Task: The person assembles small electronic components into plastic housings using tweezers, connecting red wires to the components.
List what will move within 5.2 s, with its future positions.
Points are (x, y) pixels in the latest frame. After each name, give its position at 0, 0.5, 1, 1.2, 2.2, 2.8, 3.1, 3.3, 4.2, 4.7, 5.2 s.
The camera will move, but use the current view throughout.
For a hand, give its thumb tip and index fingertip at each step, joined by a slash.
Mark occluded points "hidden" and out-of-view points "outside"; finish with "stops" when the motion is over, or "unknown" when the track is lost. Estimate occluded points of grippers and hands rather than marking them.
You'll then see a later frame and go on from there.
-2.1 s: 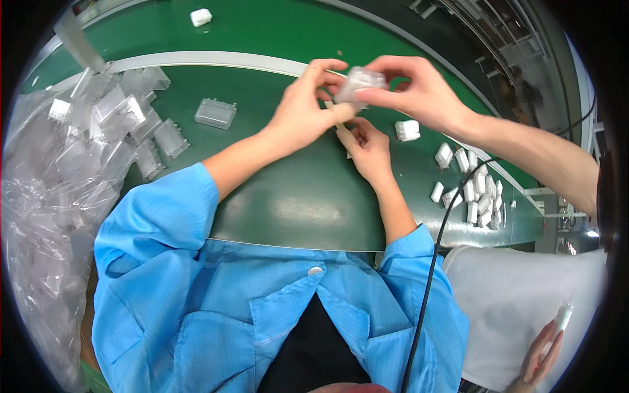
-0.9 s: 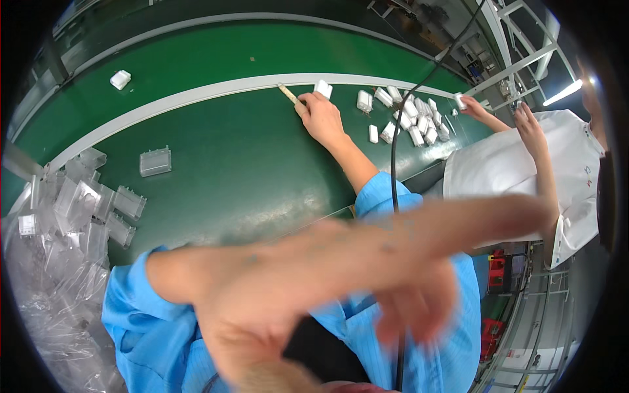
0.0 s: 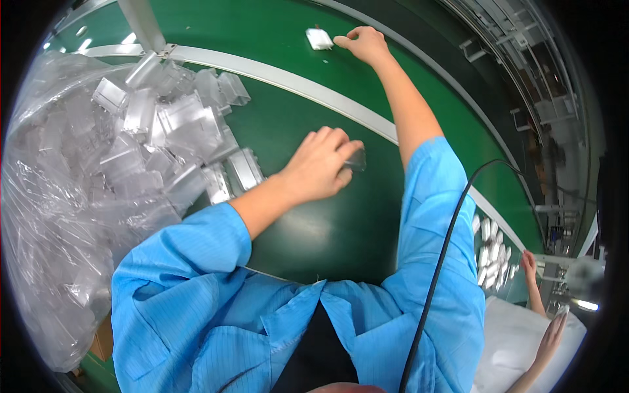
clear plastic housing: (354, 159) (330, 127) (377, 151) (378, 150) (376, 169) (390, 195) (396, 221) (375, 171) (376, 169) (381, 171) (381, 172)
white component with red wires: (318, 39) (362, 69) (407, 174) (413, 174) (423, 186) (417, 184) (419, 183) (419, 174) (402, 185) (427, 177) (421, 177)
left hand: (342, 170)/(357, 145) (345, 143)/(347, 112) (383, 159)/(384, 140) (380, 159)/(381, 135) (381, 183)/(386, 159) (390, 201)/(404, 181) (393, 222)/(412, 207) (384, 182)/(390, 156) (390, 180)/(383, 150) (376, 180)/(381, 158) (380, 181)/(383, 158)
right hand: (338, 41)/(347, 41) (371, 61)/(365, 68) (399, 158)/(394, 142) (413, 157)/(399, 144) (437, 165)/(417, 162) (430, 163)/(409, 161) (430, 164)/(412, 160) (433, 156)/(417, 147) (420, 163)/(411, 147) (429, 170)/(425, 146) (434, 168)/(423, 151)

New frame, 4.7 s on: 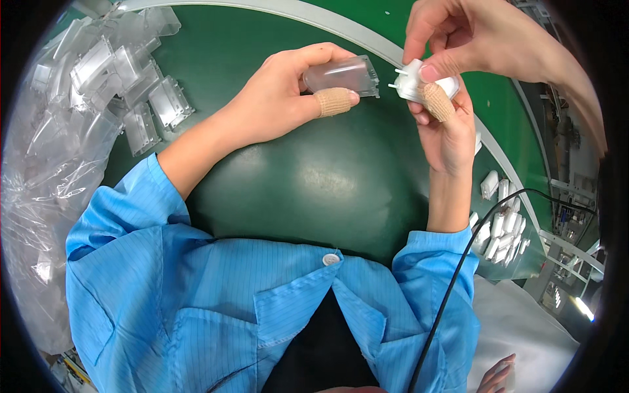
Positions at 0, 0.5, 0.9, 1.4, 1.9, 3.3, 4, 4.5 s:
clear plastic housing: (342, 78) (346, 78) (346, 84) (345, 91) (350, 97) (344, 81) (363, 103) (358, 105)
white component with red wires: (425, 83) (423, 86) (421, 92) (401, 93) (390, 97) (342, 78) (365, 103) (361, 104)
left hand: (349, 102)/(357, 72) (354, 103)/(359, 71) (350, 110)/(359, 77) (352, 119)/(363, 89) (354, 118)/(363, 90) (341, 104)/(357, 56) (356, 153)/(372, 74) (357, 151)/(369, 80)
right hand: (433, 91)/(426, 60) (441, 91)/(424, 66) (408, 102)/(416, 73) (384, 103)/(392, 75) (377, 101)/(381, 72) (350, 118)/(376, 56) (357, 121)/(364, 74) (353, 122)/(360, 74)

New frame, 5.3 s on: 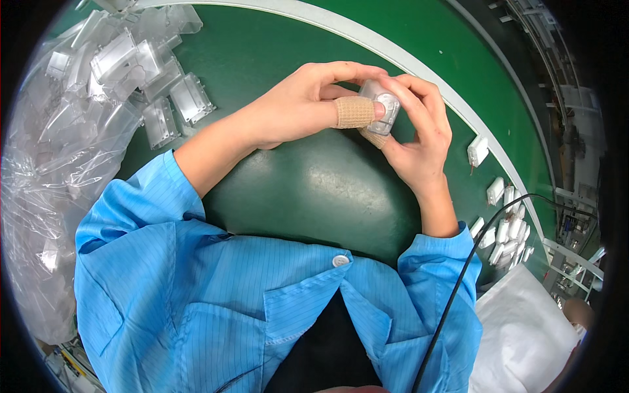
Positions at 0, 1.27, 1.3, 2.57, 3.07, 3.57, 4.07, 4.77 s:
clear plastic housing: (379, 106) (376, 106) (372, 107) (218, 62) (265, 48) (277, 48) (339, 69) (369, 105)
white component with red wires: (381, 106) (376, 103) (372, 104) (218, 62) (268, 50) (280, 49) (338, 67) (372, 103)
beige tape-wrapped tweezers: hidden (480, 154) (468, 149) hidden hidden hidden (487, 210) (487, 210)
blue-grey handled tweezers: hidden hidden hidden hidden hidden hidden (552, 166) (457, 104)
left hand: (374, 117)/(387, 80) (368, 102)/(374, 83) (368, 106)/(375, 85) (186, 58)/(227, 48) (238, 32)/(280, 34) (272, 18)/(295, 29) (334, 68)/(351, 54) (365, 116)/(375, 84)
right hand: (368, 122)/(381, 78) (482, 159)/(484, 148) (474, 155)/(476, 143) (509, 276)/(510, 276) (511, 284)/(509, 286) (525, 267)/(527, 262) (546, 165)/(541, 161) (416, 112)/(420, 93)

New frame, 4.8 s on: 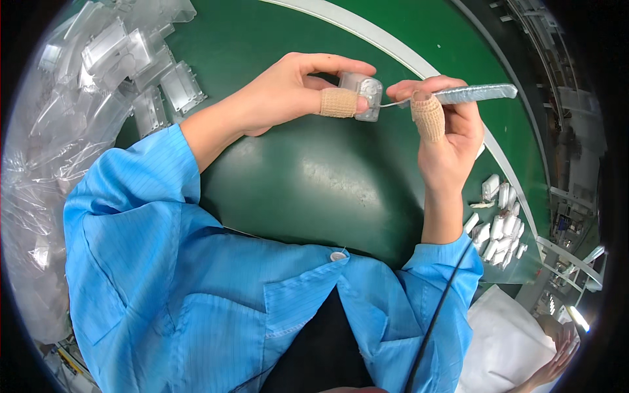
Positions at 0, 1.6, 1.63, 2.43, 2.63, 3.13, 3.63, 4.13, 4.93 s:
clear plastic housing: (362, 95) (357, 90) (357, 90) (358, 91) (359, 91) (360, 82) (361, 91) (359, 83) (372, 88)
white component with red wires: (365, 93) (358, 88) (358, 88) (362, 88) (363, 88) (361, 79) (361, 88) (360, 82) (373, 88)
blue-grey handled tweezers: (454, 95) (423, 85) (423, 85) (433, 87) (429, 87) (414, 124) (415, 115) hidden hidden
right hand: (411, 102)/(416, 83) (402, 87)/(396, 75) (401, 86)/(396, 74) (410, 89)/(405, 74) (408, 89)/(403, 74) (411, 133)/(415, 127) (360, 135)/(383, 64) (374, 118)/(377, 62) (364, 138)/(383, 49)

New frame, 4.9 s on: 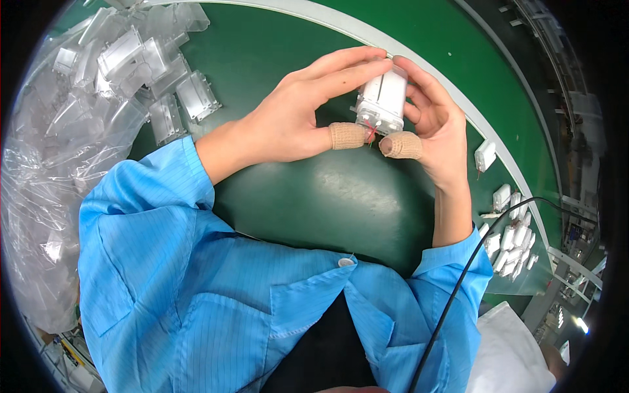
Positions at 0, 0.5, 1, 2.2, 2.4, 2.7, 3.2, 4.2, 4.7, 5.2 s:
clear plastic housing: (382, 98) (382, 100) (379, 110) (381, 119) (382, 123) (381, 129) (382, 129) (382, 142) (380, 140) (382, 124)
white component with red wires: (383, 98) (383, 98) (382, 109) (381, 121) (383, 124) (381, 130) (382, 130) (383, 143) (381, 141) (382, 126)
left hand: (363, 138)/(391, 65) (366, 134)/(389, 66) (366, 142)/(388, 78) (361, 155)/(386, 113) (362, 162)/(389, 114) (361, 167)/(391, 127) (356, 166)/(390, 132) (359, 181)/(389, 139) (360, 181)/(389, 145) (359, 172)/(393, 109)
right hand: (374, 147)/(393, 59) (385, 147)/(389, 64) (374, 147)/(386, 74) (374, 168)/(394, 88) (373, 170)/(397, 90) (370, 178)/(396, 96) (374, 176)/(397, 94) (366, 185)/(401, 106) (366, 179)/(401, 106) (369, 175)/(407, 87)

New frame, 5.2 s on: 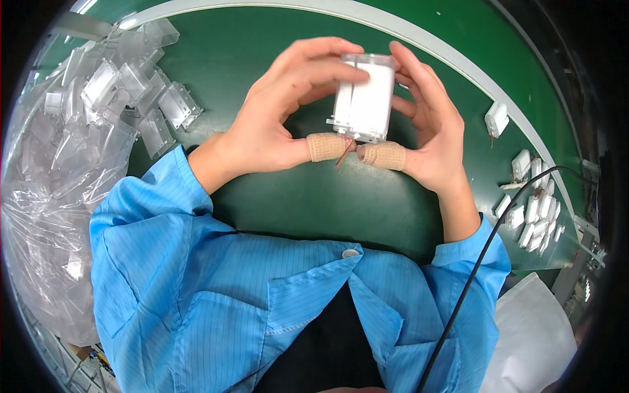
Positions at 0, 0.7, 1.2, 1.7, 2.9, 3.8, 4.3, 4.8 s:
clear plastic housing: (364, 97) (361, 123) (365, 115) (367, 126) (368, 111) (363, 132) (360, 125) (362, 135)
white component with red wires: (364, 99) (361, 124) (366, 117) (367, 128) (370, 110) (364, 132) (361, 127) (363, 135)
left hand: (348, 154)/(370, 79) (352, 156)/(379, 75) (342, 146)/(377, 70) (342, 141)/(380, 83) (362, 152)/(374, 56) (345, 144)/(370, 91) (358, 151)/(375, 73) (363, 159)/(380, 85)
right hand: (360, 156)/(386, 51) (348, 159)/(376, 80) (346, 169)/(379, 70) (357, 166)/(384, 82) (355, 158)/(378, 61) (347, 175)/(370, 94) (350, 169)/(370, 88) (353, 170)/(371, 97)

